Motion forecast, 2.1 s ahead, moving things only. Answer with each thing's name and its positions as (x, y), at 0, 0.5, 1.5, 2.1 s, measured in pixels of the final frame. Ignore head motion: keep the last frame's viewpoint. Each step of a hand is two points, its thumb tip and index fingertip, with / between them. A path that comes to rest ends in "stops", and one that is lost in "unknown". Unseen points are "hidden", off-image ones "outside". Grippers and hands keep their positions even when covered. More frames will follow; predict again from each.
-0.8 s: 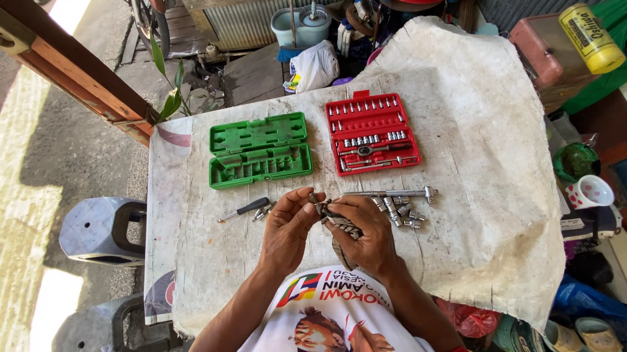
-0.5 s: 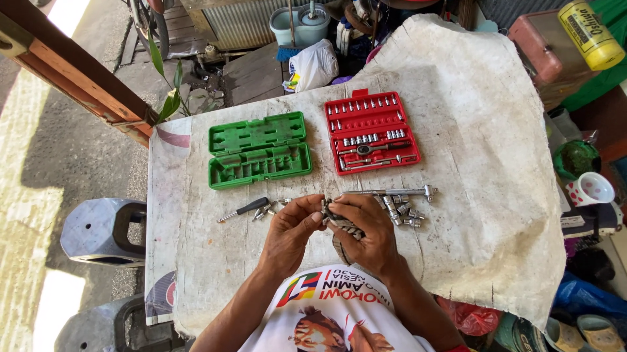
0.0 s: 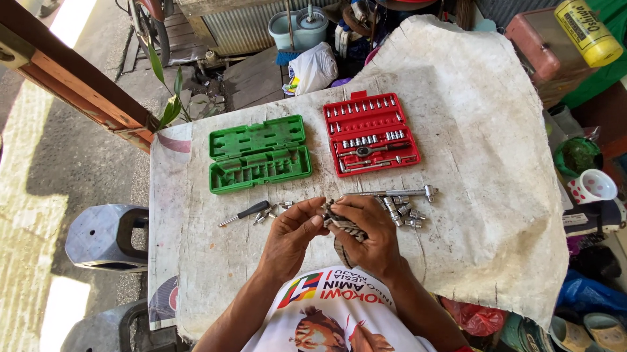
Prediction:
striped cleaning rag: (346, 227) (346, 224) (329, 235) (293, 235)
small metal socket bit: (324, 207) (324, 208) (310, 213) (281, 219)
left hand: (316, 220)/(322, 203) (319, 223)/(324, 207) (304, 226)/(309, 213) (280, 229)/(290, 218)
right hand: (332, 226)/(336, 208) (332, 221)/(336, 204) (316, 233)/(317, 215) (283, 235)/(280, 218)

